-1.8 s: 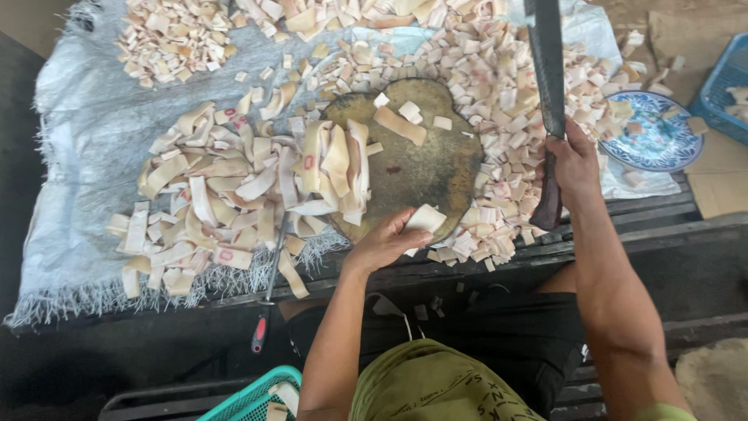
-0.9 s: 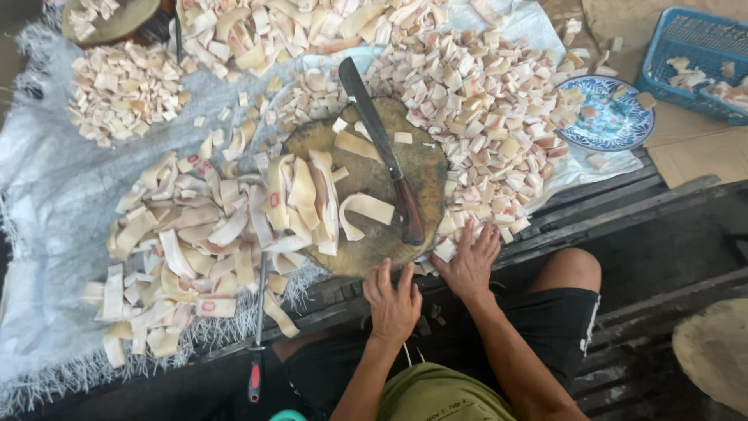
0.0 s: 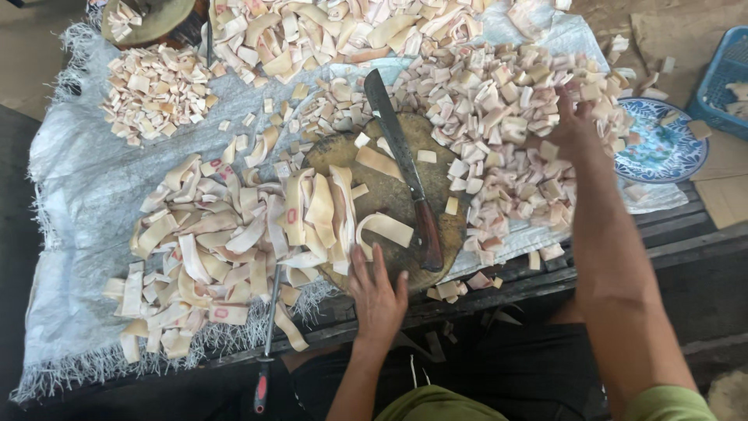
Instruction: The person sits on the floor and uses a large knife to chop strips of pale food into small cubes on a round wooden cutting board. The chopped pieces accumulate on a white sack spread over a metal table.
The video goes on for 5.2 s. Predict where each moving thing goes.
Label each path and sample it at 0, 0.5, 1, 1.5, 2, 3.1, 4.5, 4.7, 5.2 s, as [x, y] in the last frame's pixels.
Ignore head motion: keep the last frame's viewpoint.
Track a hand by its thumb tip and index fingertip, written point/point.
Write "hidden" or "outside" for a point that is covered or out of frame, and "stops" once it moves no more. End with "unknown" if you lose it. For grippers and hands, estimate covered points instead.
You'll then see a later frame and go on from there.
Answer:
large knife with dark wooden handle: [407, 167] [407, 167] [414, 165] [499, 187] [490, 251] [495, 244] [452, 254] [461, 252] [464, 245]
curled pale rind strip: [381, 226] [385, 220] [385, 226] [389, 234] [424, 241] [424, 250] [417, 260] stops
heap of chopped pale cubes: [514, 123] [528, 142] stops
left hand: [404, 276]/[375, 246] [383, 256]/[371, 229] [392, 246]/[358, 217] [366, 249]/[381, 227] [407, 288]/[427, 280] [415, 279]/[407, 246] [399, 284]/[394, 262] [400, 283]/[395, 260] [408, 277]/[404, 256]
right hand: [520, 144]/[567, 79] [474, 171]/[469, 165] [425, 207]/[443, 186] [506, 247]/[508, 221] [505, 292]/[506, 258] [511, 304]/[519, 271] [484, 315]/[483, 281] [490, 312]/[489, 276] [494, 322]/[498, 286]

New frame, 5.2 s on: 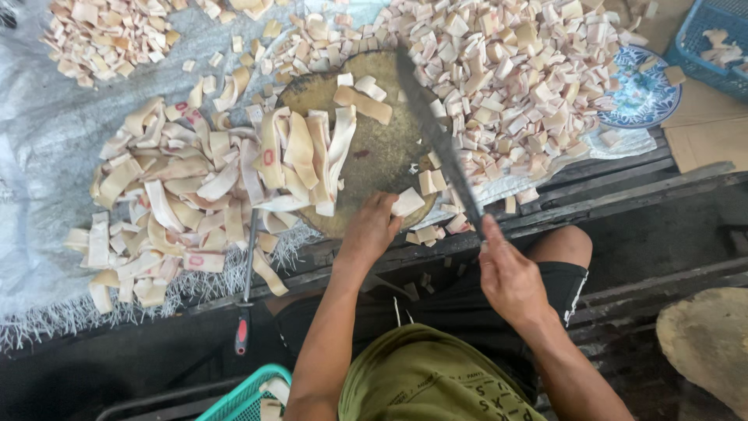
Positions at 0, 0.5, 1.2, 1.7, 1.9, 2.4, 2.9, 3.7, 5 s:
large knife with dark wooden handle: [457, 179] [464, 184] [445, 215] [486, 197] [494, 194] [512, 195] [544, 180] [450, 204] [443, 205]
long white rind strip: [341, 145] [341, 145] [341, 150] [346, 136] [352, 133] [309, 122] [424, 192] [403, 199] [402, 206]
left hand: [399, 218]/[395, 197] [387, 215]/[371, 186] [342, 210]/[323, 189] [356, 174]/[335, 146] [349, 158]/[332, 139] [342, 150]/[328, 133] [400, 217]/[391, 200] [392, 231]/[376, 195] [386, 234]/[382, 220]
right hand: [483, 254]/[489, 218] [483, 266]/[490, 235] [484, 272]/[481, 236] [505, 244]/[507, 212] [511, 243]/[515, 213] [524, 247]/[530, 217] [540, 248]/[565, 216] [483, 251]/[476, 216] [477, 256]/[475, 219]

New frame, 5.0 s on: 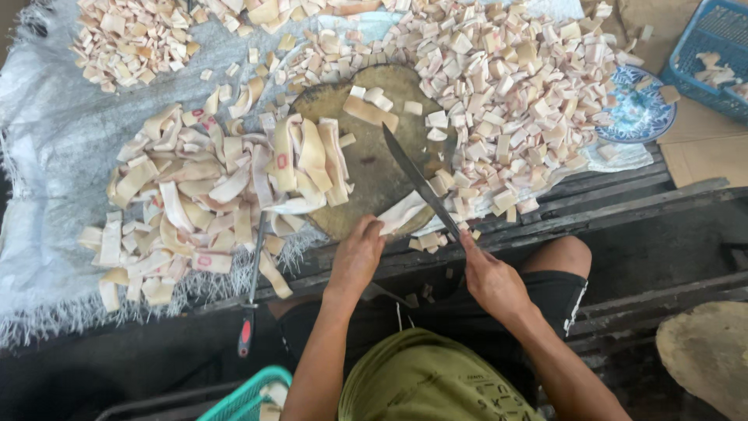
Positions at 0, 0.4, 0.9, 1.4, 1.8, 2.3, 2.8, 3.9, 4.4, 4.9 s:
large knife with dark wooden handle: [441, 212] [437, 212] [440, 200] [445, 194] [432, 215] [457, 221] [498, 206] [469, 192] [436, 213] [428, 222]
short tan rind strip: [370, 112] [370, 112] [370, 112] [370, 112] [370, 112] [370, 115] [379, 127] [412, 211] stops
left hand: [385, 239]/[381, 225] [391, 235]/[387, 223] [396, 231]/[392, 220] [405, 228]/[396, 216] [384, 216]/[377, 201] [340, 116]/[351, 90] [369, 140]/[364, 121] [383, 231]/[394, 217] [394, 223]/[401, 211] [373, 212]/[366, 193]
right hand: [473, 262]/[471, 226] [467, 266]/[464, 230] [471, 267]/[470, 233] [478, 269]/[481, 234] [460, 275]/[460, 235] [488, 276]/[488, 238] [512, 259]/[518, 228] [482, 266]/[488, 234] [465, 267]/[465, 237] [461, 282]/[456, 245]

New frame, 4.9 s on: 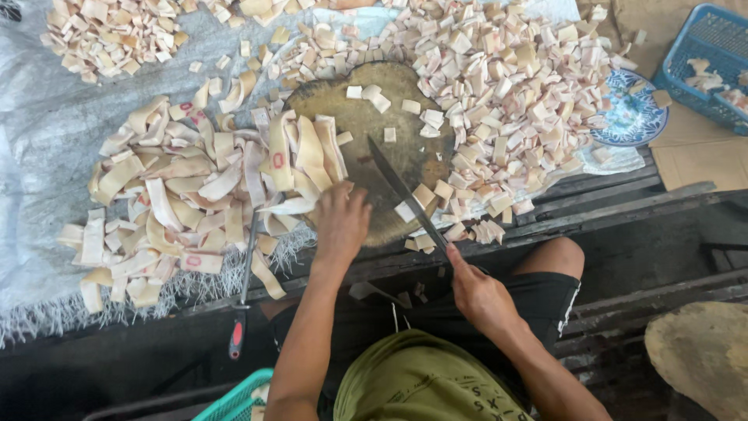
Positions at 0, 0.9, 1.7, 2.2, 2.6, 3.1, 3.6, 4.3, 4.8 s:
large knife with dark wooden handle: [425, 222] [489, 191] [468, 209] [438, 205] [434, 209] [436, 211] [448, 199] [424, 223] [418, 225]
wide pale rind strip: [331, 150] [327, 151] [396, 211] [393, 210] [396, 212] stops
left hand: [371, 213]/[364, 194] [347, 194]/[349, 177] [366, 224]/[371, 211] [366, 243]/[360, 217] [372, 239]/[366, 218] [381, 238]/[375, 217] [388, 235]/[383, 218] [398, 229]/[392, 211] [374, 227]/[360, 197]
right hand: [459, 282]/[454, 246] [505, 242]/[509, 213] [488, 263]/[492, 230] [471, 265]/[467, 231] [469, 268]/[468, 233] [467, 268]/[464, 233] [475, 265]/[477, 233] [459, 278]/[458, 243] [453, 286]/[446, 247]

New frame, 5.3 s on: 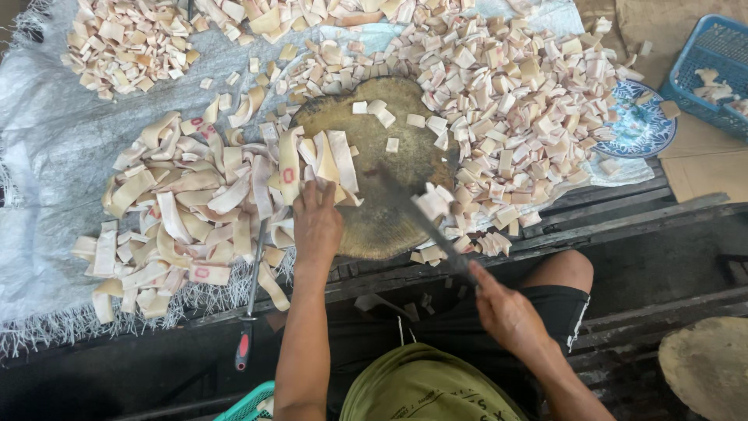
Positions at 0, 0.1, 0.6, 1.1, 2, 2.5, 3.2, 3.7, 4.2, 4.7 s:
large knife with dark wooden handle: [442, 242] [466, 213] [483, 212] [497, 214] [459, 249] [436, 242] [470, 211] [443, 223] [441, 219] [494, 202]
bent rind strip with pointed end: [304, 210] [303, 208] [308, 190] [402, 199] [389, 210] [384, 234] [419, 217] [410, 221] [406, 221] [414, 222]
left hand: [334, 213]/[330, 183] [331, 214]/[327, 184] [307, 205]/[298, 188] [410, 226]/[434, 202] [373, 229]/[371, 218] [374, 251]/[373, 238] [397, 234]/[413, 213] [391, 239]/[391, 228] [392, 233]/[393, 224] [384, 217]/[388, 188]
right hand: [481, 297]/[477, 256] [492, 275]/[494, 240] [500, 265]/[503, 234] [509, 269]/[515, 237] [516, 294]/[499, 260] [489, 300]/[478, 264] [500, 268]/[500, 233] [477, 278]/[474, 244] [473, 282]/[472, 246] [508, 271]/[517, 233]

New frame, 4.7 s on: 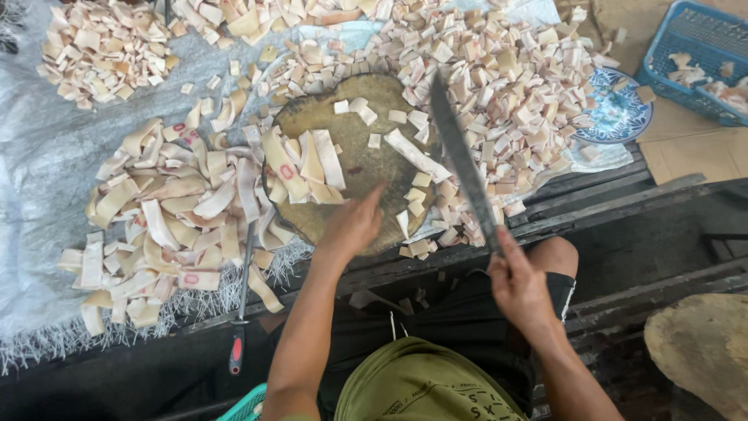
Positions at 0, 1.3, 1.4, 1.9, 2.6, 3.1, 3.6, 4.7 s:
large knife with dark wooden handle: [478, 199] [507, 188] [525, 187] [470, 202] [449, 203] [464, 203] [463, 205] [482, 204]
narrow white rind piece: [417, 156] [404, 216] [404, 217] [404, 222] [400, 220] [403, 223] [399, 224] hidden
flat pinkish rind strip: [328, 159] [328, 159] [328, 159] [328, 159] [328, 159] [328, 159] [328, 159] [347, 151]
left hand: [371, 219]/[375, 190] [393, 238]/[381, 217] [387, 244]/[376, 220] [386, 247]/[380, 230] [393, 241]/[385, 230] [399, 235]/[392, 224] [403, 239]/[389, 218] [383, 172]/[350, 157]
right hand: [495, 265]/[502, 227] [520, 251]/[531, 212] [520, 254]/[542, 225] [483, 271]/[489, 239] [476, 270]/[479, 238] [483, 278]/[492, 245] [477, 280]/[483, 252] [501, 253]/[503, 221]

